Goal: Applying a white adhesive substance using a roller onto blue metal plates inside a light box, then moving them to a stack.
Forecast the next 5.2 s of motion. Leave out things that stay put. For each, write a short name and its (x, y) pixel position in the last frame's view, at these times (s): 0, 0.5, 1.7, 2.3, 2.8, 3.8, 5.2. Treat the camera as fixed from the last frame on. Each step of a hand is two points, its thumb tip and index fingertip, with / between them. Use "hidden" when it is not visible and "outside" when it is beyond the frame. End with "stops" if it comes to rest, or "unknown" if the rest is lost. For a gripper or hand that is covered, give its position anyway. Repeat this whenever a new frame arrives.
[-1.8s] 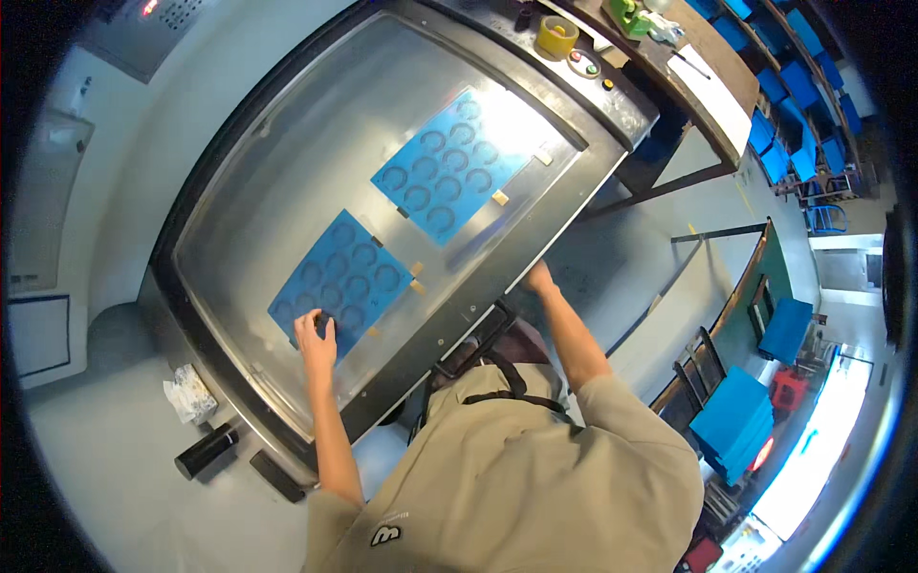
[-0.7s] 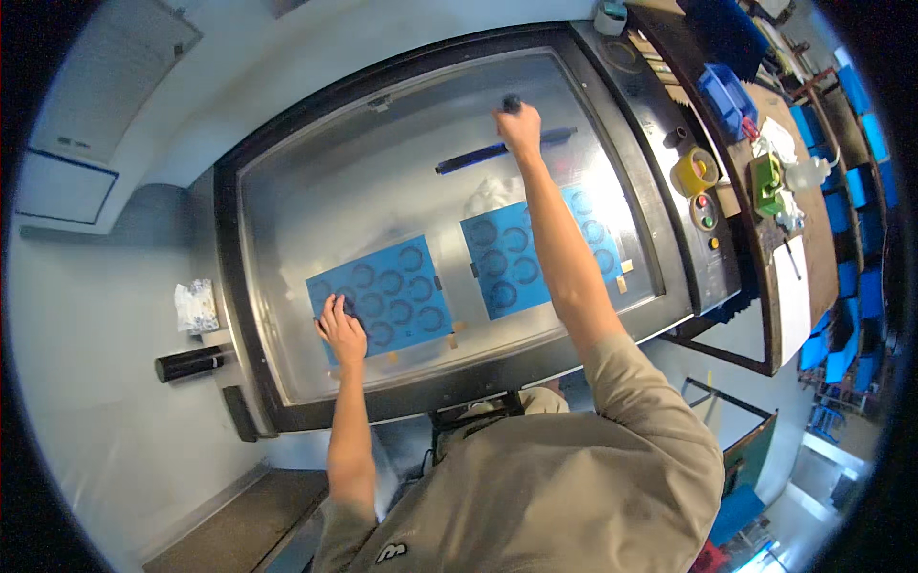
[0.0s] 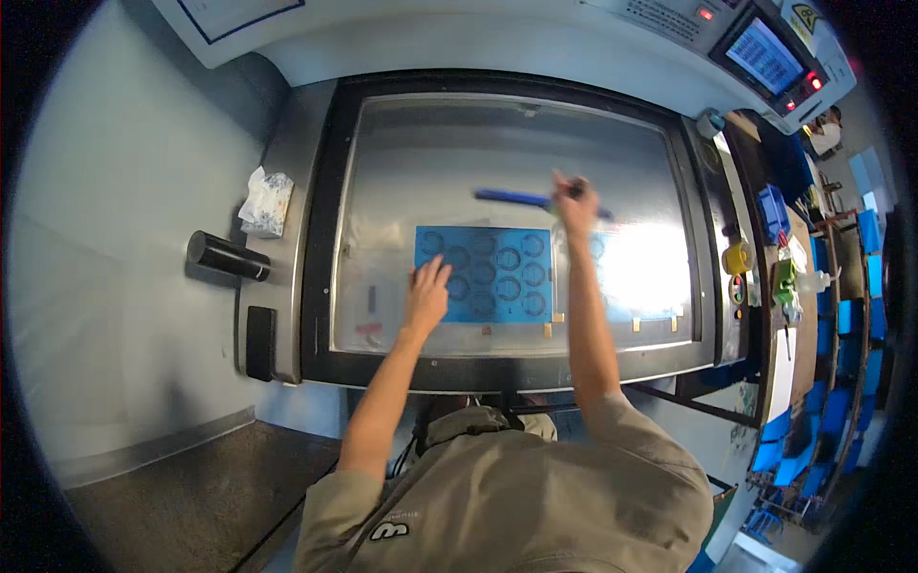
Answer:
blue hand roller with black handle: (542, 202) (478, 288) (627, 256) (695, 348) (686, 357) (606, 331) hidden
black-framed translucent light box lid: hidden hidden hidden hidden hidden (594, 130) (577, 118)
left hand: (442, 286)/(444, 267) (360, 306)/(363, 290) (493, 244)/(473, 221) (435, 252)/(420, 231) (462, 273)/(440, 257) (560, 357)/(558, 344) (743, 250)/(756, 220)
right hand: (554, 176)/(560, 188) (464, 237)/(471, 239) (620, 225)/(625, 230) (715, 291)/(734, 297) (715, 309)/(725, 306) (599, 367)/(608, 357) (559, 380)/(555, 370)

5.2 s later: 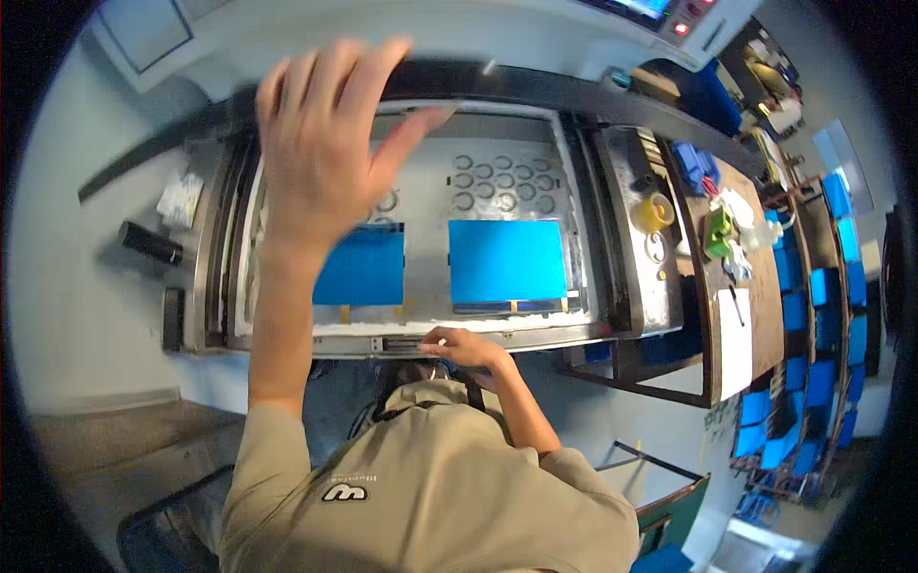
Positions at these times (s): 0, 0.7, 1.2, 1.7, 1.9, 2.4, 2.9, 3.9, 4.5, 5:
blue metal plate: (359, 266) (359, 266) (361, 268) (365, 268) (350, 263) (442, 269) (498, 270) (518, 311) (678, 478) (659, 551)
blue metal plate: (506, 261) (506, 261) (506, 261) (506, 261) (506, 261) (506, 261) (506, 268) (523, 310) (683, 482) (660, 553)
clear film with black ring pattern: (379, 202) (327, 251) (354, 183) stops
black-framed translucent light box lid: (430, 89) (413, 69) stops
left hand: (431, 106)/(404, 59) (397, 295)/(385, 304) (322, 286)/(311, 266) (336, 288)/(323, 268) (317, 274)/(298, 257) (382, 269)/(370, 278) (451, 274)/(440, 280) (461, 292)/(473, 284) (651, 473)/(657, 468) (569, 398)/(559, 405)
right hand: (424, 351)/(428, 343) (350, 274)/(355, 267) (402, 247)/(414, 239) (414, 248)/(423, 251) (376, 248)/(383, 233) (498, 254)/(504, 253) (552, 250)/(557, 252) (621, 316)/(587, 304) (671, 521)/(677, 520) (670, 556)/(672, 559)

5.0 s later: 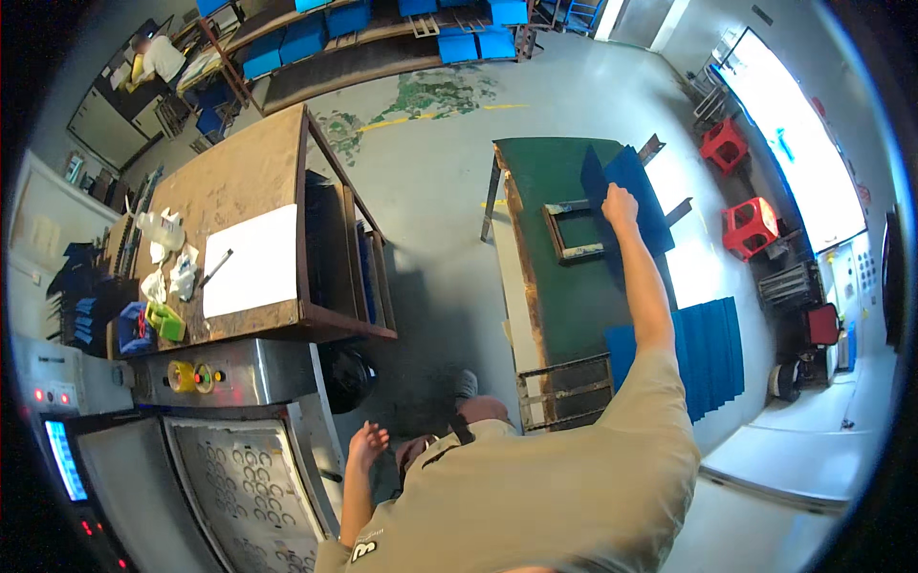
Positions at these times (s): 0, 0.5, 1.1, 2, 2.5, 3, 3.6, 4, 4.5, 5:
blue metal plate: (602, 208) (635, 209) (634, 212) (634, 212) hidden hidden hidden hidden hidden hidden
blue metal plate: (605, 208) (636, 210) (634, 212) (634, 212) hidden hidden hidden hidden hidden hidden
blue metal plate: hidden hidden (651, 368) (315, 452) (210, 412) (194, 456) (238, 499) (247, 493) (255, 488) (260, 489)
blue metal plate: hidden hidden (651, 367) (350, 409) (218, 387) (187, 410) (205, 411) stops
left hand: (366, 421)/(377, 426) (367, 413)/(372, 421) (384, 406)/(383, 412) (332, 481)/(338, 477) (318, 551)/(323, 546) (252, 536)/(261, 520) (249, 523)/(246, 514) (255, 523)/(250, 513) (262, 518)/(256, 510) (262, 519)/(259, 511)
right hand: (608, 200)/(613, 195) (630, 209)/(633, 191) (662, 382)/(679, 379) (352, 416)/(374, 415) (199, 393)/(204, 384) (194, 437)/(195, 432) (268, 507)/(246, 490) (263, 489)/(253, 464) (272, 486)/(264, 457) (281, 479)/(268, 453)

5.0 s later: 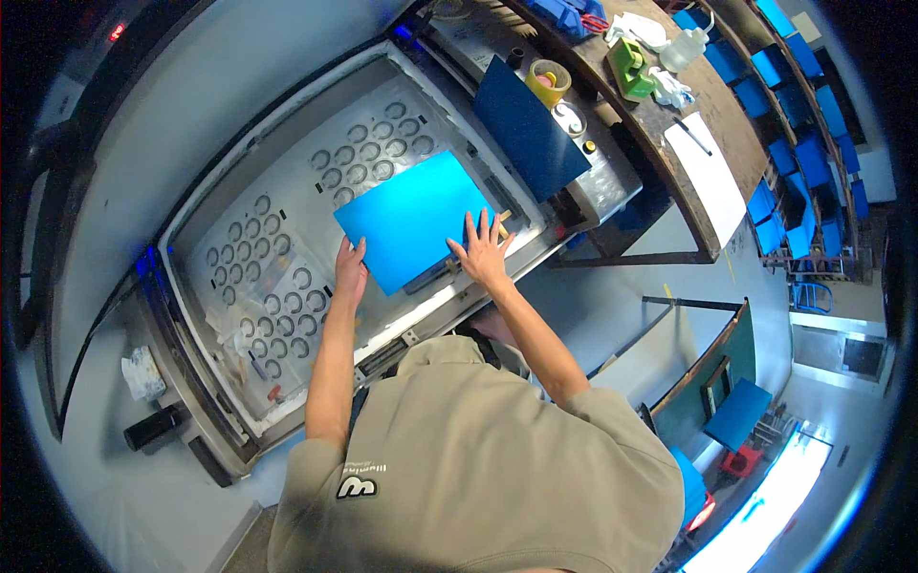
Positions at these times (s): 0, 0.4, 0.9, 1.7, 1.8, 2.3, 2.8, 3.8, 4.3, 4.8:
blue metal plate: (529, 129) (529, 129) (529, 129) (529, 129) (529, 129) (529, 129) (529, 129) (581, 236) (524, 344) (440, 364)
clear film with black ring pattern: (372, 148) (372, 148) (372, 148) (372, 148) (374, 149) (421, 222) (420, 215) (420, 225) stops
left hand: (362, 238)/(360, 224) (367, 238)/(364, 226) (370, 246)/(366, 230) (331, 183)/(318, 175) (353, 184)/(334, 174) (376, 197)/(375, 210) (455, 253)/(436, 217) (498, 319)/(512, 299) (461, 360)/(470, 352) (366, 393)/(368, 375)
right hand: (449, 243)/(470, 213) (444, 247)/(474, 211) (440, 254)/(475, 212) (436, 257)/(483, 212) (443, 256)/(495, 219) (445, 257)/(496, 221) (506, 223)/(535, 191) (600, 273)/(603, 258) (592, 343)/(585, 337) (503, 365)/(504, 359)

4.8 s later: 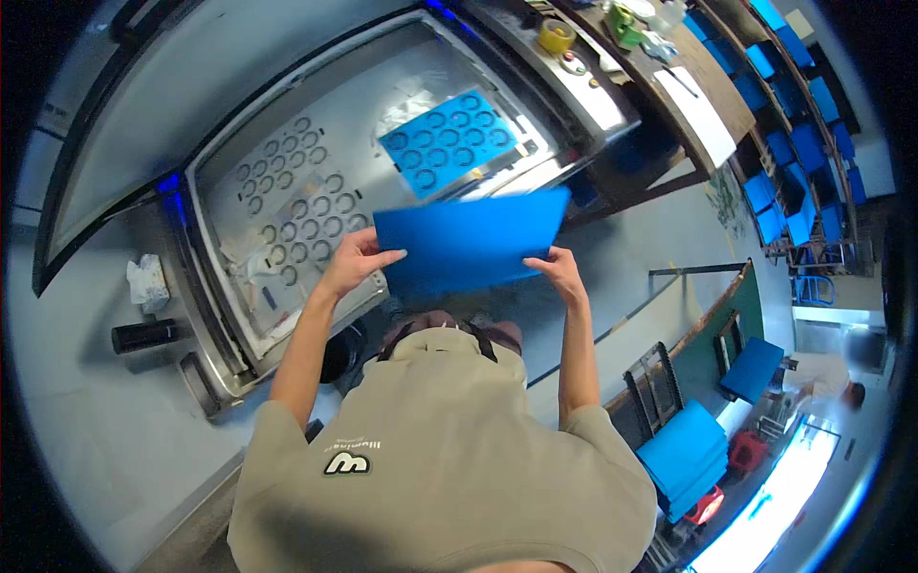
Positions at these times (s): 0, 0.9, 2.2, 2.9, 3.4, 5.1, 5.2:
blue metal plate: (469, 245) (293, 220) (297, 225) (298, 228) hidden (301, 236) (301, 236)
black-framed translucent light box lid: (215, 50) (215, 50) (215, 50) (215, 50) (215, 50) hidden (141, 119)
left hand: (396, 252)/(399, 237) (263, 244)/(270, 235) (263, 245)/(266, 234) (270, 244)/(272, 235) (264, 223)/(263, 232) unknown
right hand: (528, 261)/(528, 259) (342, 230)/(371, 196) (339, 248)/(363, 219) (334, 256)/(365, 221) unknown

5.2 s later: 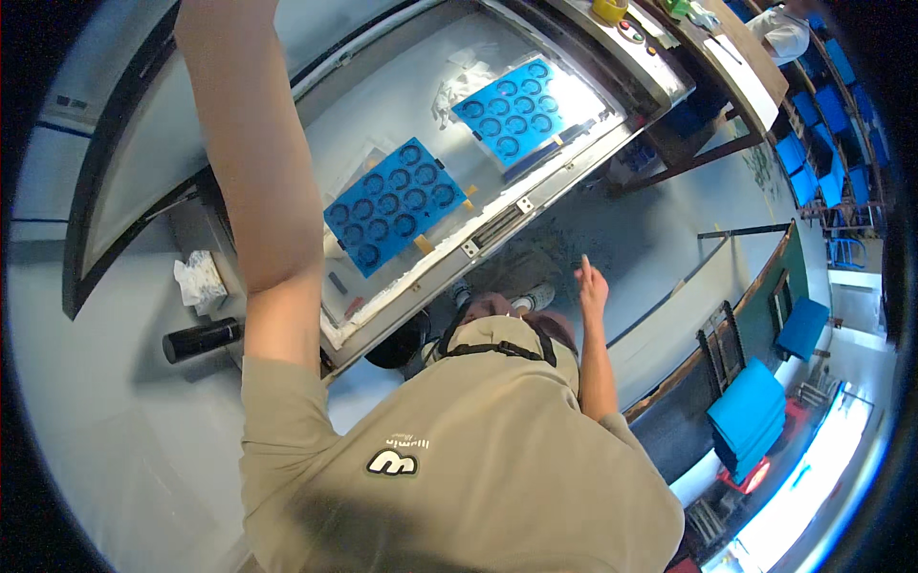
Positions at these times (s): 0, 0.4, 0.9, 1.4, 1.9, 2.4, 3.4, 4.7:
blue hand roller with black handle: hidden hidden hidden hidden hidden hidden (606, 180) (561, 165)
black-framed translucent light box lid: (194, 86) (394, 96) (448, 148) (448, 140) (419, 134) (413, 141) (425, 135) (430, 142)
right hand: (585, 262)/(580, 277) (590, 335)/(595, 341) (613, 323)/(605, 332) (603, 341)/(604, 341) (582, 205)/(597, 193) (563, 194)/(562, 184) (611, 154)/(617, 152) (576, 166)/(589, 171)

